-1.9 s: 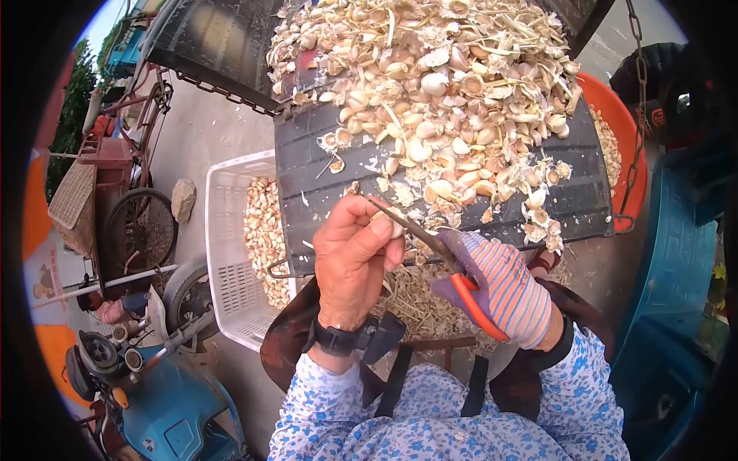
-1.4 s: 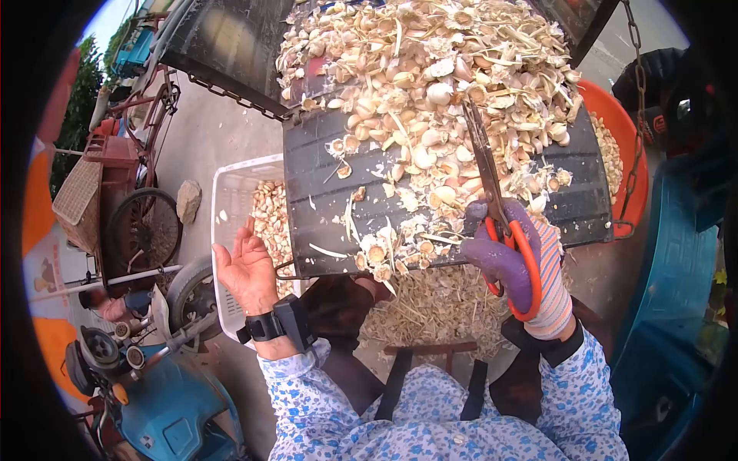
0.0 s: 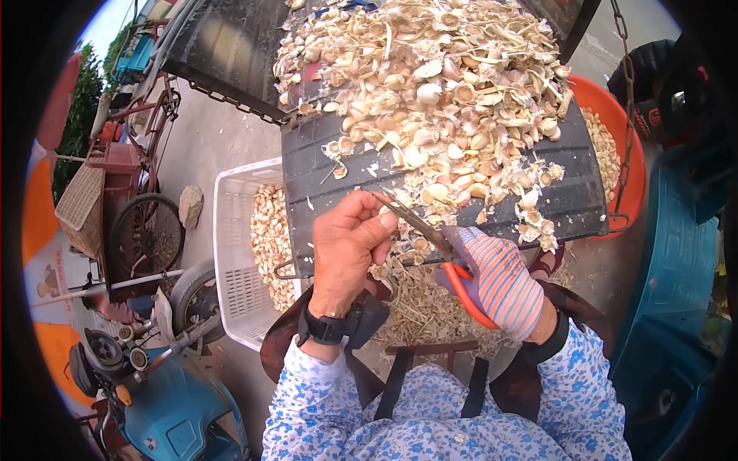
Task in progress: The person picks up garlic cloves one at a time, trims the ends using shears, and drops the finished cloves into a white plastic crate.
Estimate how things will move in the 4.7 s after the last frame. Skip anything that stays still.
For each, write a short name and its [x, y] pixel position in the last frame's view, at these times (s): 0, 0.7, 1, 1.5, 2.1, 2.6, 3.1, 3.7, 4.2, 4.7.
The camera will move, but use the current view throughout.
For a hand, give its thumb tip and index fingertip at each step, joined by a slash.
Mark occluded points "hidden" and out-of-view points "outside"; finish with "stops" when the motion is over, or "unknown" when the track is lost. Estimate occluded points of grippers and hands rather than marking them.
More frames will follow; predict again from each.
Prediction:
orange-handled shears: [450, 254] [511, 190] [513, 198] [495, 215] [455, 246] [443, 250] [445, 249] [452, 260] [492, 205] [515, 200]
garlic piece with dry stem: hidden hidden [421, 156] [402, 172] [393, 215] [380, 219] [383, 228] [388, 228] [256, 231] hidden
left hand: [392, 216]/[389, 204] [409, 164]/[403, 153] [423, 162]/[415, 148] [411, 186]/[406, 172] [403, 223]/[401, 208] [388, 229]/[386, 217] [391, 234]/[389, 215] [393, 235]/[392, 220] [259, 232]/[259, 221] [355, 216]/[349, 199]
right hand: [447, 271]/[448, 240] [482, 227]/[492, 198] [483, 233]/[498, 205] [476, 246]/[492, 204] [451, 270]/[452, 233] [436, 295]/[432, 256] [445, 275]/[445, 229] [448, 287]/[446, 252] [476, 247]/[474, 212] [491, 242]/[499, 215]

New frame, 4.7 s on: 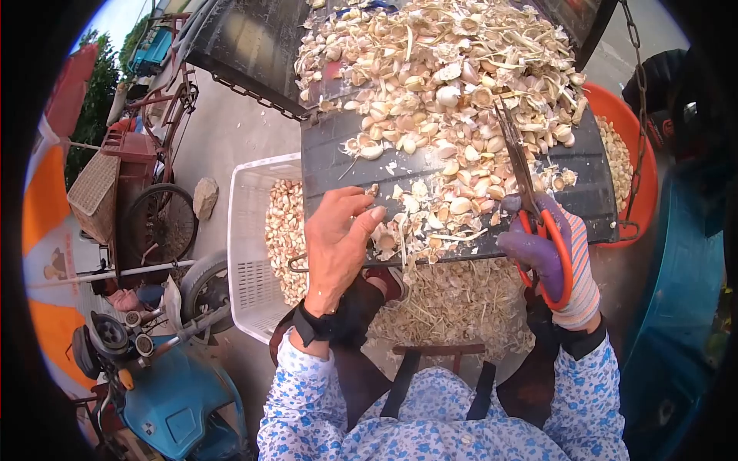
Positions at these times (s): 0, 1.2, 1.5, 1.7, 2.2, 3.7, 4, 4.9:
orange-handled shears: [528, 202] [528, 203] [537, 207] [539, 205] [496, 211] [498, 213] [492, 220] [522, 213]
papery garlic clove: hidden hidden [398, 227] [402, 229] [397, 224] [456, 258] [428, 246] hidden
left hand: [373, 212]/[367, 195] [398, 211]/[400, 187] [385, 232]/[385, 216] [392, 247]/[391, 239] [393, 226]/[398, 211] [450, 262]/[452, 257] [414, 241]/[415, 232] [431, 252]/[430, 233]
right hand: [504, 241]/[513, 216] [502, 238]/[514, 213] [510, 242]/[517, 211] [513, 240]/[519, 209] [474, 249]/[485, 209] [479, 266]/[474, 223] [470, 269]/[477, 238] [491, 256]/[505, 205]

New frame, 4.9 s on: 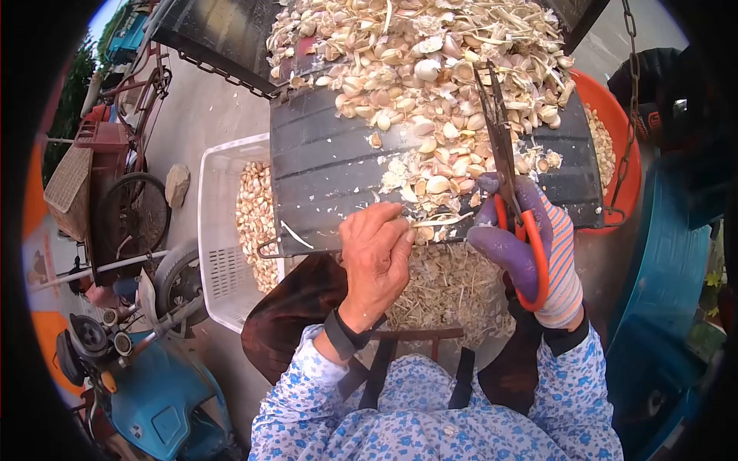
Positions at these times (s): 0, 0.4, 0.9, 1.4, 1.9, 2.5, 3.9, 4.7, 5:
orange-handled shears: [509, 194] [540, 186] [491, 193] [482, 201] [529, 191] [529, 183] [528, 175] [504, 175] [484, 175]
papery garlic clove: hidden [410, 190] [452, 242] hidden hidden hidden hidden hidden hidden
left hand: [407, 234]/[405, 214] [411, 191]/[406, 189] [455, 249]/[451, 240] [270, 182]/[275, 178] [381, 178]/[383, 168] [391, 177]/[396, 164] [315, 158]/[315, 141] [332, 174]/[330, 154] [355, 175]/[351, 165]
right hand: [474, 240]/[489, 185] [502, 224]/[520, 185] [461, 245]/[471, 195] [466, 243]/[473, 213] [501, 227]/[508, 193] [499, 218]/[508, 180] [499, 211]/[507, 177] [475, 211]/[487, 177] [457, 213]/[469, 177]

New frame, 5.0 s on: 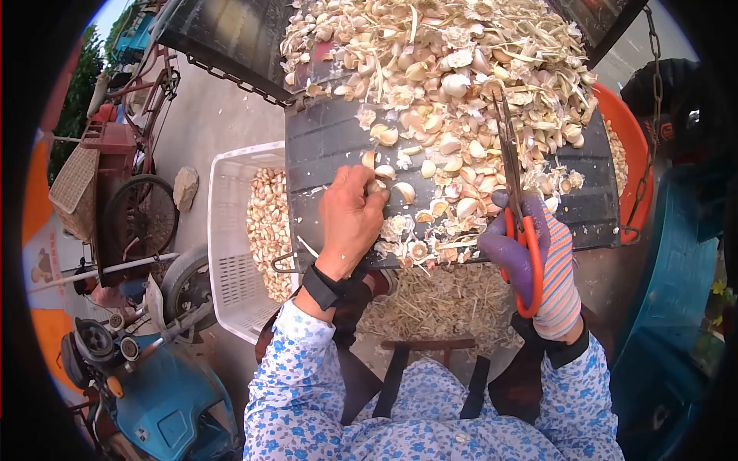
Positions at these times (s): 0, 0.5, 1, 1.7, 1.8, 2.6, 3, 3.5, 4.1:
orange-handled shears: [514, 202] [463, 254] [471, 265] [501, 207] [498, 208] [456, 245] [442, 258] [500, 198] [502, 201]
cream garlic clove: [376, 186] [389, 212] [411, 227] hidden hidden hidden hidden hidden hidden
tan garlic clove: [369, 159] [369, 159] [369, 159] [369, 156] [371, 160] [396, 205] [380, 205] hidden hidden
large yellowish garlic clove: [387, 137] [387, 137] [387, 137] [387, 137] [387, 137] [387, 137] [387, 137] [387, 137] [359, 166]
left hand: [378, 193]/[374, 182] [403, 222]/[398, 203] [421, 240]/[419, 225] [363, 163]/[357, 151] [366, 162]/[361, 155] [400, 211]/[397, 195] [372, 203]/[372, 193] [372, 141]/[363, 131] [362, 170]/[360, 165]
right hand: [488, 241]/[498, 202] [471, 273]/[470, 243] [480, 287]/[478, 255] [479, 254]/[487, 213] [476, 252]/[485, 213] [462, 267]/[461, 233] [431, 295]/[438, 248] [469, 238]/[488, 201] [472, 237]/[488, 201]

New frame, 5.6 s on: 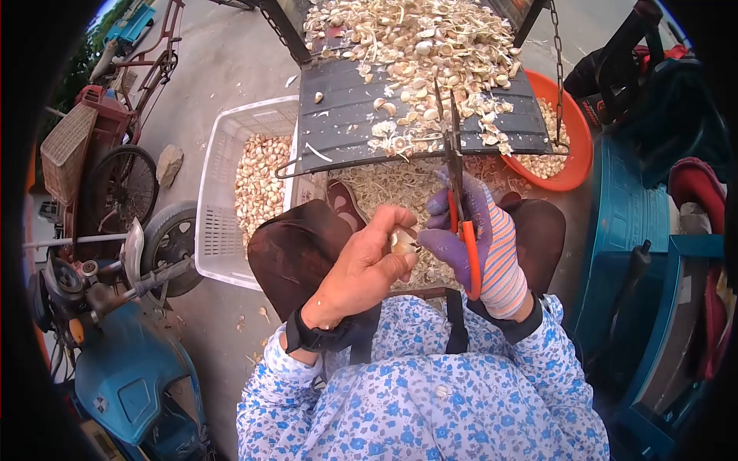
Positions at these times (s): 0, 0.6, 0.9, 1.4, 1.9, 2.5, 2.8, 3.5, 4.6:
orange-handled shears: [455, 184] [438, 209] [420, 229] [417, 238] [419, 252] [439, 235] [441, 241] [443, 230] [445, 258]
large yellowish garlic clove: [402, 242] [363, 230] [351, 224] [360, 226] [358, 229] [354, 217] [350, 218] [370, 235] [350, 236]
left hand: [416, 257]/[418, 230] [378, 237]/[380, 220] [365, 234]/[368, 216] [374, 239]/[376, 235] [370, 237]/[374, 237] [367, 222]/[370, 215] [363, 222]/[366, 214] [383, 245]/[391, 226] [363, 244]/[367, 231]
right hand: [424, 239]/[441, 176] [417, 249]/[428, 191] [423, 253]/[417, 206] [428, 256]/[419, 216] [421, 279]/[414, 247] [452, 249]/[439, 215] [461, 260]/[446, 220] [459, 244]/[452, 205] [461, 277]/[450, 242]

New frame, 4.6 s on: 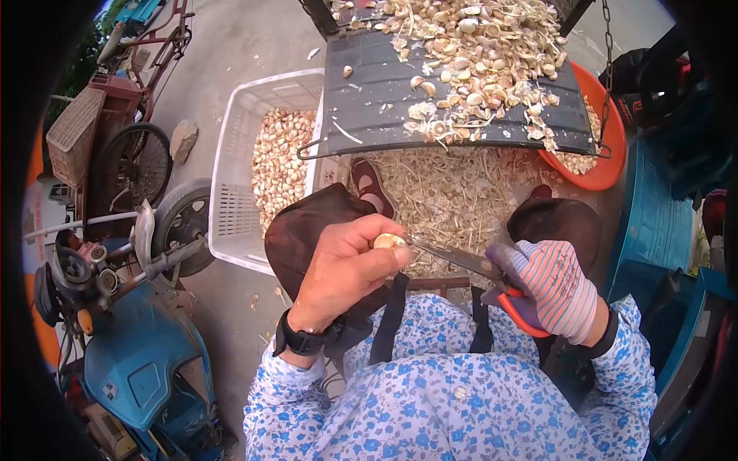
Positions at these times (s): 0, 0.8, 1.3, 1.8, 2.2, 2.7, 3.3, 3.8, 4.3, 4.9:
orange-handled shears: [490, 270] [487, 282] [484, 111] [487, 88] [497, 92] [479, 98] [468, 115] [473, 116] [499, 89] [492, 107]
large yellowish garlic clove: [389, 242] [387, 235] [295, 106] hidden hidden hidden hidden hidden hidden hidden
curved garlic clove: [429, 88] [429, 88] [429, 88] [429, 88] [429, 88] [429, 88] [429, 88] [429, 88] [439, 92] [426, 103]
left hand: [403, 252]/[409, 237] [406, 246]/[407, 233] [307, 108]/[298, 95] [338, 85]/[325, 75] [419, 87]/[420, 80] [413, 87]/[408, 80] [431, 85]/[430, 78] [421, 80]/[418, 78] [433, 94]/[443, 82] [425, 98]/[425, 90]
right hand: [504, 292]/[498, 253] [475, 328]/[479, 284] [470, 156]/[482, 131] [469, 105]/[476, 100] [480, 107]/[487, 99] [461, 113]/[475, 108] [472, 132]/[472, 103] [465, 133]/[469, 115] [484, 103]/[486, 91] [477, 124]/[490, 105]

